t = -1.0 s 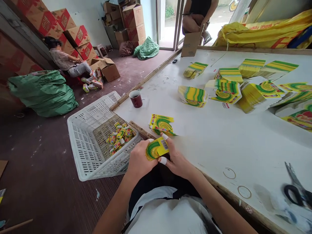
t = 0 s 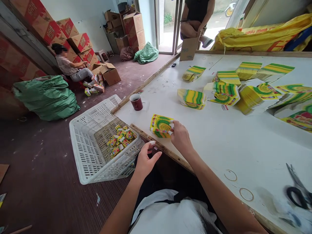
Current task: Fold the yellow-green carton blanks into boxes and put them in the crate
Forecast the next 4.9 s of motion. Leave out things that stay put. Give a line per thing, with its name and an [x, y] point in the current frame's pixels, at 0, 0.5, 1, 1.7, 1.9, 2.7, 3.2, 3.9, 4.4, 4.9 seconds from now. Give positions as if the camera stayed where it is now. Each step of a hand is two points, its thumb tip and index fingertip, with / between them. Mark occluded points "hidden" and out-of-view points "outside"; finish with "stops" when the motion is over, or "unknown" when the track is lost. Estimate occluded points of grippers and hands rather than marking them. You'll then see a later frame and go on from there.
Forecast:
yellow-green carton: [162, 124] [163, 124] [143, 146] [147, 147] [148, 147] [155, 159] [156, 148] [162, 154] [158, 154] [157, 153]
left hand: [160, 152]/[156, 143] [163, 153]/[160, 145] [139, 146]/[146, 140] [142, 144]/[148, 139] [144, 144]/[146, 141] [162, 167]/[158, 145] [162, 158]/[152, 142] [166, 164]/[158, 149] [162, 162]/[158, 147] [160, 161]/[156, 148]
right hand: [175, 133]/[170, 123] [176, 134]/[170, 124] [158, 157]/[155, 140] [152, 159]/[154, 149] [152, 156]/[154, 149] [163, 150]/[157, 156] [163, 144]/[166, 142] [160, 152]/[158, 149] [161, 156]/[153, 143] [166, 157]/[160, 154]

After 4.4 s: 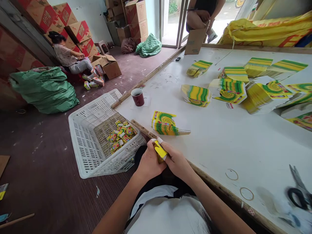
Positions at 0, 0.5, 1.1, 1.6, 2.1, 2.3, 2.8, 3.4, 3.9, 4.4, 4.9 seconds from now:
yellow-green carton: [160, 151] [160, 150] [123, 130] hidden hidden hidden hidden hidden hidden hidden hidden
yellow-green carton: [164, 120] [164, 120] [164, 120] [159, 123] [139, 145] [145, 145] [155, 150] [159, 151] [163, 153] [158, 152] [158, 149]
left hand: [163, 159]/[160, 144] [161, 158]/[157, 145] [133, 140]/[114, 130] [154, 150]/[147, 137] [126, 141]/[142, 138] [139, 142]/[142, 141] [163, 161]/[154, 140] [168, 160]/[152, 138] [166, 160]/[157, 146] unknown
right hand: [162, 153]/[155, 140] [168, 154]/[162, 151] [171, 131]/[172, 119] [168, 135]/[167, 123] [146, 158]/[149, 150] [152, 152]/[155, 151] [163, 147]/[157, 154] [163, 140]/[158, 142] [160, 148]/[159, 144] [162, 153]/[152, 141] [165, 156]/[160, 153]

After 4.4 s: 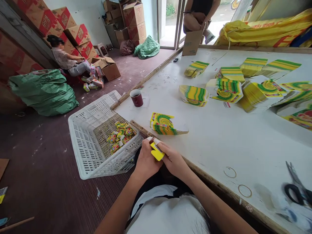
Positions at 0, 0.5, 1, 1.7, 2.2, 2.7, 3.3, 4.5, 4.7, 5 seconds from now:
yellow-green carton: [157, 151] [156, 149] [157, 148] [158, 147] [139, 138] [121, 138] hidden hidden hidden hidden
yellow-green carton: [162, 122] [162, 122] [162, 122] [162, 122] [162, 122] [163, 121] [146, 143] [157, 150] [155, 147] [163, 152]
right hand: [161, 152]/[151, 141] [164, 155]/[158, 152] [160, 153]/[159, 134] [160, 145]/[158, 133] [161, 136]/[164, 125] [171, 130]/[170, 119] [150, 154]/[152, 147] [162, 143]/[161, 150] [164, 149]/[157, 152] [158, 147]/[159, 147]

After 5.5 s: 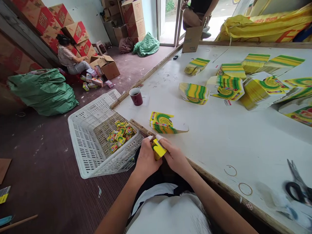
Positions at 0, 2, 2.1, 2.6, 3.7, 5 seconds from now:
yellow-green carton: [162, 120] [144, 145] [150, 145] [150, 159] [162, 151] [155, 149]
left hand: [158, 155]/[155, 141] [141, 137]/[143, 138] [147, 140]/[147, 140] [149, 164]/[149, 139] [166, 159]/[158, 145] [154, 157]/[152, 146]
right hand: [161, 149]/[152, 138] [145, 159]/[149, 148] [149, 154]/[154, 148] [165, 148]/[159, 157] [163, 145]/[158, 141] [157, 155]/[153, 144]

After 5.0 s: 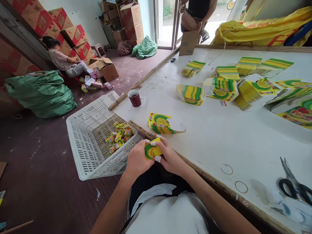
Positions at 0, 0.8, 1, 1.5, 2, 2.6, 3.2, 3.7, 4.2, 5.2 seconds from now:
yellow-green carton: [153, 149] [149, 146] [151, 146] [136, 138] hidden hidden hidden hidden hidden hidden
yellow-green carton: [159, 122] [159, 122] [159, 122] [159, 122] [160, 121] [142, 141] [151, 156] [149, 144] [152, 144] [152, 147]
left hand: [152, 157]/[149, 146] [146, 145]/[141, 142] [148, 145]/[142, 142] [130, 139]/[126, 136] [134, 142]/[127, 138] [134, 139]/[139, 137] [162, 162]/[157, 143] [156, 152]/[145, 139] [161, 153]/[146, 139] [154, 155]/[150, 143]
right hand: [155, 155]/[151, 143] [160, 148]/[154, 142] [158, 149]/[155, 143] [157, 141]/[159, 125] [169, 129]/[167, 118] [146, 151]/[148, 144] [158, 147]/[151, 152] [157, 147]/[158, 141] [164, 145]/[152, 145] [159, 150]/[150, 142]

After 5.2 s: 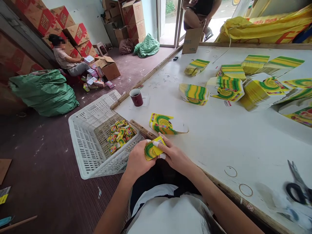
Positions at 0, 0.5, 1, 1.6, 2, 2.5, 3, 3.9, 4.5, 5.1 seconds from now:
yellow-green carton: [155, 148] [150, 142] hidden hidden hidden hidden hidden hidden hidden hidden
yellow-green carton: [162, 122] [162, 122] [162, 121] [142, 148] [146, 146] [151, 144] [151, 145] [153, 145] [160, 154] [162, 152]
left hand: [156, 155]/[152, 143] [149, 149]/[143, 137] [143, 143]/[132, 135] [144, 143]/[140, 141] [139, 143]/[143, 140] [143, 140]/[149, 140] [145, 141]/[146, 141] [164, 153]/[151, 139] [169, 161]/[153, 139] [164, 160]/[158, 147]
right hand: [162, 151]/[152, 142] [155, 151]/[158, 132] [174, 130]/[171, 120] [145, 164]/[149, 152] [149, 158]/[153, 152] [155, 150]/[160, 149] [153, 152]/[160, 150] [165, 151]/[159, 148] [163, 145]/[153, 149] [159, 146]/[156, 143]

